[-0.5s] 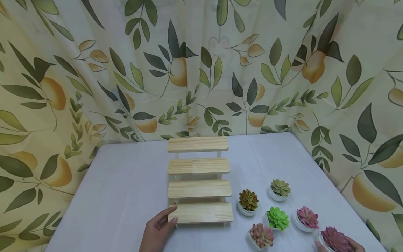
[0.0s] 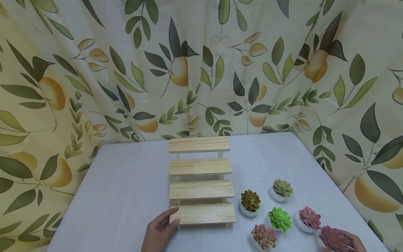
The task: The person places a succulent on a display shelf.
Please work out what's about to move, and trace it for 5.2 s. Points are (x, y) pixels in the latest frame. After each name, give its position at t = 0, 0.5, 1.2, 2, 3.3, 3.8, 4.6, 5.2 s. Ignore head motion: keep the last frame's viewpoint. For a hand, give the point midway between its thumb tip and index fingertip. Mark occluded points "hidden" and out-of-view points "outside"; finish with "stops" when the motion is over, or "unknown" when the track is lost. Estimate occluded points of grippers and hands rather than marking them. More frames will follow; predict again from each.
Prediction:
dark red succulent in round white pot: hidden hidden (305, 191) (259, 166) (200, 142) (187, 136) stops

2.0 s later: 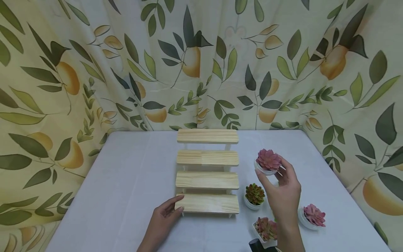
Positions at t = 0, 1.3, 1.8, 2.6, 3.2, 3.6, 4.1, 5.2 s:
dark red succulent in round white pot: (268, 162) (209, 136) (196, 129) (193, 129) stops
right hand: (273, 162) (215, 137) (202, 130) (199, 130) (203, 134) (215, 141) (221, 147) (247, 169)

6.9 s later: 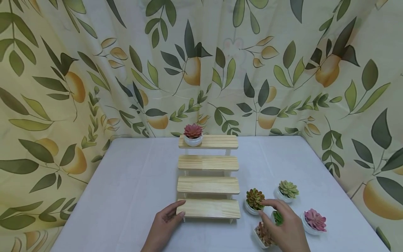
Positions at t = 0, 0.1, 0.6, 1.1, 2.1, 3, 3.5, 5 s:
bright green succulent in white pot: (278, 218) (278, 218) (278, 218) (278, 218) (287, 216) (286, 216) (286, 215) (281, 198)
right hand: (266, 206) (268, 207) (279, 211) (286, 215) (290, 217) (288, 217) (290, 217) (283, 194)

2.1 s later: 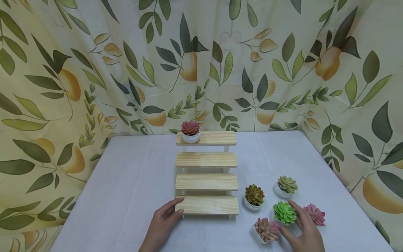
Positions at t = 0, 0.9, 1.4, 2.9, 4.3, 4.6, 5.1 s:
bright green succulent in white pot: (284, 214) (283, 214) (283, 213) (277, 198) (257, 173) (256, 167) (245, 155)
right hand: (289, 213) (287, 213) (289, 213) (282, 190) (264, 166) (263, 159) (255, 148)

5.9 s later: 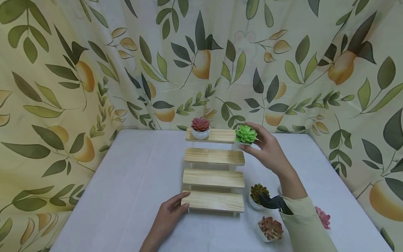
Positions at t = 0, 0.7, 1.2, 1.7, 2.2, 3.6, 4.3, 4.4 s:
bright green succulent in white pot: (246, 137) (237, 131) (234, 129) stops
right hand: (249, 134) (242, 129) (239, 127) (239, 126) (242, 126) (256, 165) (266, 168) (267, 170)

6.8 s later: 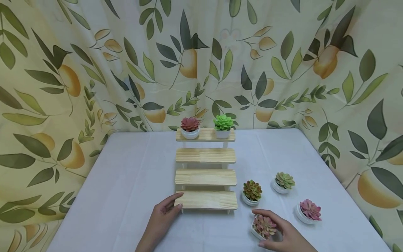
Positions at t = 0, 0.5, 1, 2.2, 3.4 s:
pink-green succulent in square white pot: (263, 228) (263, 227) (264, 227) (267, 224) (262, 192)
right hand: (262, 222) (263, 222) (264, 221) (269, 221) (267, 189)

